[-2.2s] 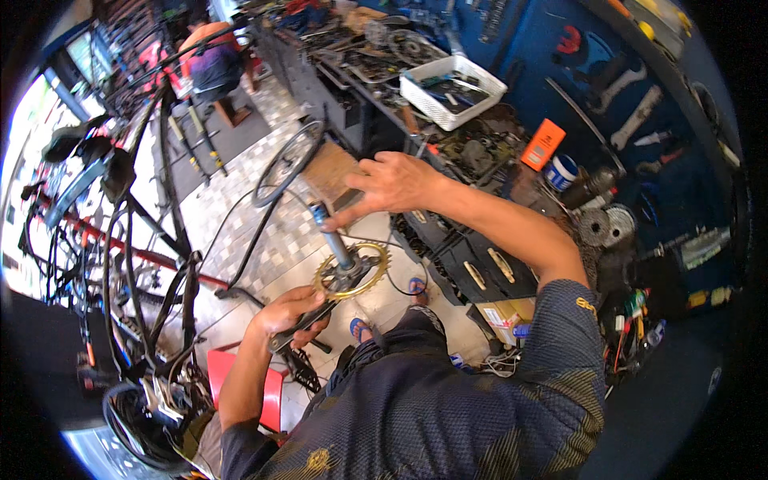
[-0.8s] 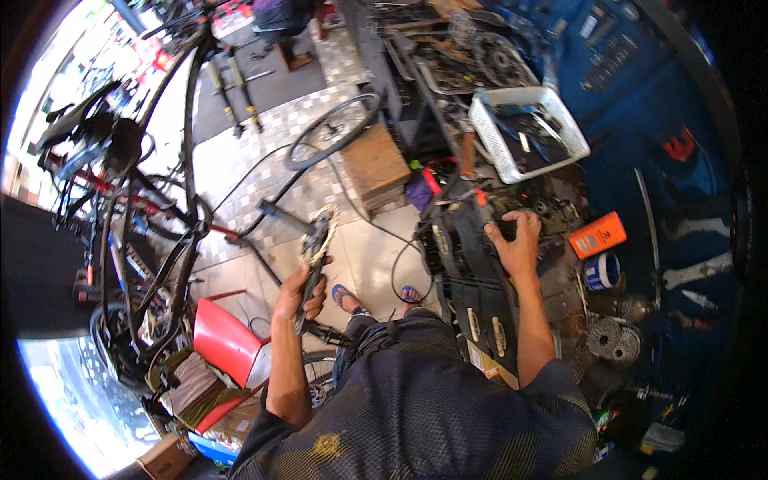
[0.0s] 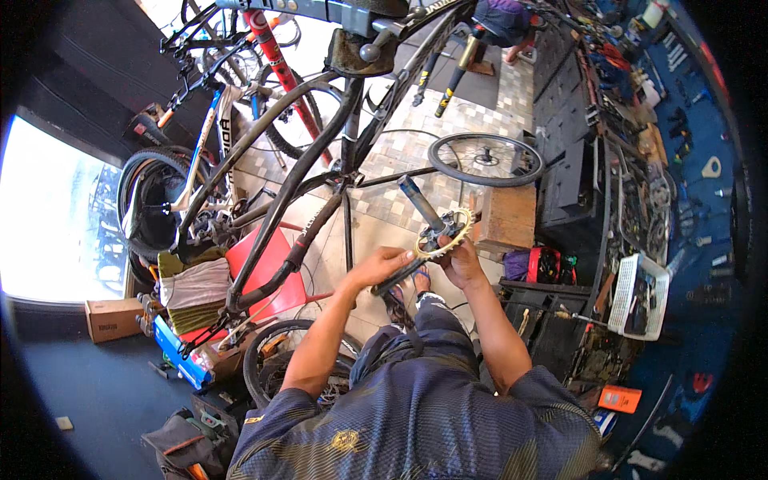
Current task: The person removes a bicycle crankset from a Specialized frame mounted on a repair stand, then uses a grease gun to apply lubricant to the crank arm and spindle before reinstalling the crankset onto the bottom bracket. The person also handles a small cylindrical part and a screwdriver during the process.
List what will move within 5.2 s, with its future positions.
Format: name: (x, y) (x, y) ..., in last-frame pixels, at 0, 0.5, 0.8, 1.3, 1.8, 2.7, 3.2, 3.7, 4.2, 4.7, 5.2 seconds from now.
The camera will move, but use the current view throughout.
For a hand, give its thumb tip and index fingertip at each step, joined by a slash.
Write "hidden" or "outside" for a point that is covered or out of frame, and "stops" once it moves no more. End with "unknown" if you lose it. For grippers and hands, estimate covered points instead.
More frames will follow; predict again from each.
crankset with gold chainring and spindle: (442, 234) (400, 218) (396, 218) (389, 214) (361, 197) (355, 195) (356, 196) (359, 185) stops
left hand: (410, 256)/(408, 257) (339, 224)/(317, 219) (335, 226)/(317, 226) (332, 226)/(317, 226) (326, 226)/(315, 227) (323, 226)/(316, 227) (322, 222)/(318, 222) (345, 207)/(328, 204) (339, 201)/(327, 190) (443, 313)/(439, 289) (467, 367)/(470, 344)
right hand: (439, 238)/(432, 230) (391, 229)/(405, 215) (389, 232)/(402, 212) (380, 225)/(395, 211) (356, 208)/(371, 191) (351, 205)/(363, 190) (353, 205)/(361, 193) (446, 298)/(455, 290) (456, 383)/(463, 380) (506, 413)/(515, 407) (544, 416)/(551, 410)

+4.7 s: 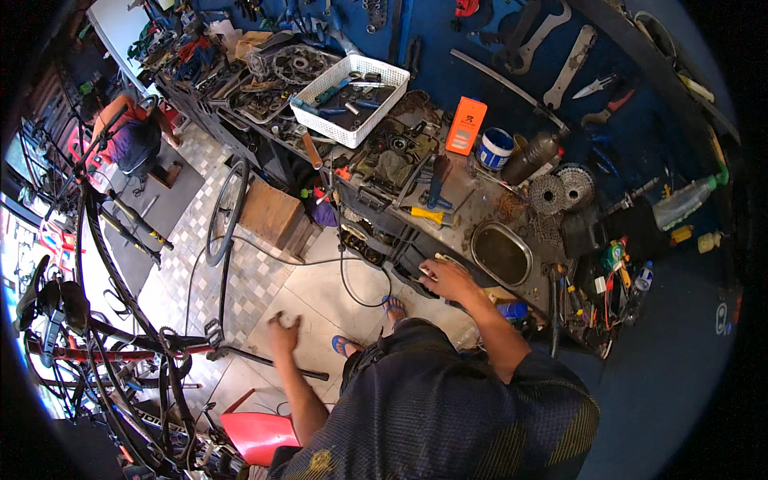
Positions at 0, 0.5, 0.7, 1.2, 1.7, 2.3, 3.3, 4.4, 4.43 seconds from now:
black crank arm with pedal: (437, 178) (437, 178) (437, 178) (437, 178) (432, 175) (449, 152) (455, 123) (363, 222) (357, 226)
left hand: (297, 319)/(278, 314) (353, 312)/(334, 302) (361, 315)/(341, 306) (370, 314)/(351, 305) (384, 311)/(367, 298) (376, 279)/(367, 271) (379, 279)/(373, 272) (357, 241)/(365, 245) (355, 247)/(364, 251)
right hand: (421, 281)/(423, 267) (439, 236)/(438, 224) (442, 233)/(441, 223) (429, 196)/(429, 189) (394, 185)/(407, 192) (439, 160)/(450, 167) (446, 140)/(457, 125) (370, 252)/(362, 229) (369, 258)/(359, 234)

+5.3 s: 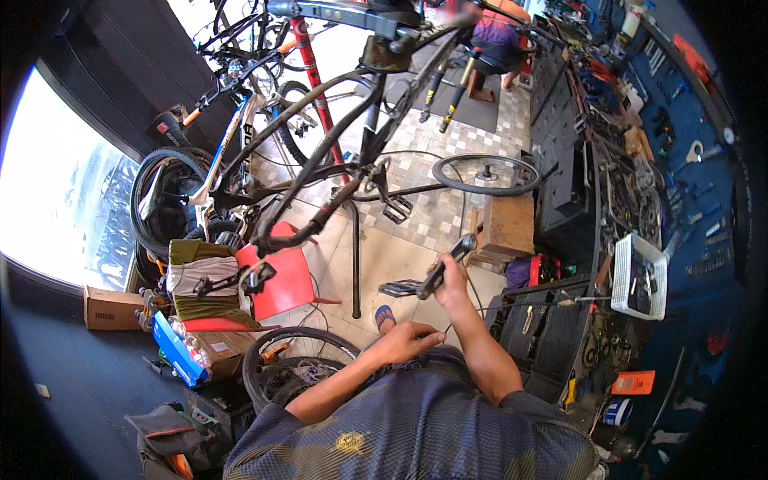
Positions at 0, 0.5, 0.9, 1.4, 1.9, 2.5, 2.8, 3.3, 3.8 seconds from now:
crankset with gold chainring and spindle: (376, 180) (376, 180) (376, 180) (386, 187) (393, 195) stops
black crank arm with pedal: (444, 268) (362, 257) (315, 211) (320, 153) (323, 147) (323, 142) (327, 139) (334, 137) (340, 145)
left hand: (437, 337)/(436, 328) (341, 253)/(348, 247) (304, 196)/(310, 201) (321, 134)/(325, 150) (324, 128)/(328, 145) (325, 124)/(329, 137) (332, 123)/(333, 138) (348, 122)/(344, 134) (352, 135)/(351, 143)
right hand: (440, 253)/(441, 258) (361, 243)/(352, 251) (412, 224)/(417, 218) (391, 205)/(392, 191) (392, 208)/(395, 198) (392, 209)/(395, 198) (390, 206)/(391, 194) (390, 205)/(395, 196) (393, 206)/(400, 197)

